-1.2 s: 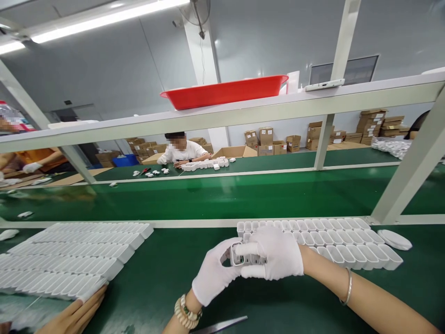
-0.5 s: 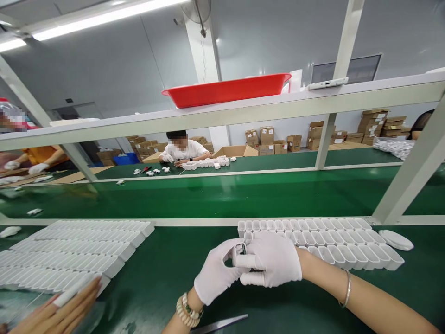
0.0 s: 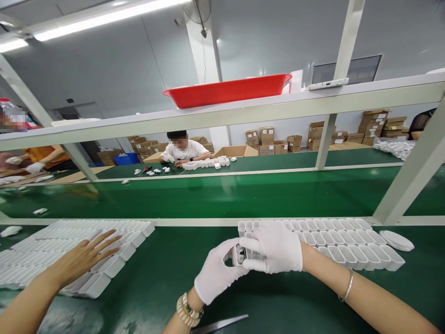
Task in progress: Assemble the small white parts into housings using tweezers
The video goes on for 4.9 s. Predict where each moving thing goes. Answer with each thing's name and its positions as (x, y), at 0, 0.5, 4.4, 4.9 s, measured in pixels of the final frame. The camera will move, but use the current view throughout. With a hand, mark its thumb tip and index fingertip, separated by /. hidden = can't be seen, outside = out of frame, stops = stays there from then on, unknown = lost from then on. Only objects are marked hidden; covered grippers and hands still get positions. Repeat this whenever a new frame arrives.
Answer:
small white plastic housing: (238, 255) (238, 254) (250, 256) (248, 256)
row of white plastic housings: (330, 256) (330, 256) (320, 260) (319, 259)
left hand: (246, 263)/(245, 240) (247, 263)/(244, 240) (256, 267)/(249, 245) (249, 269)/(248, 244)

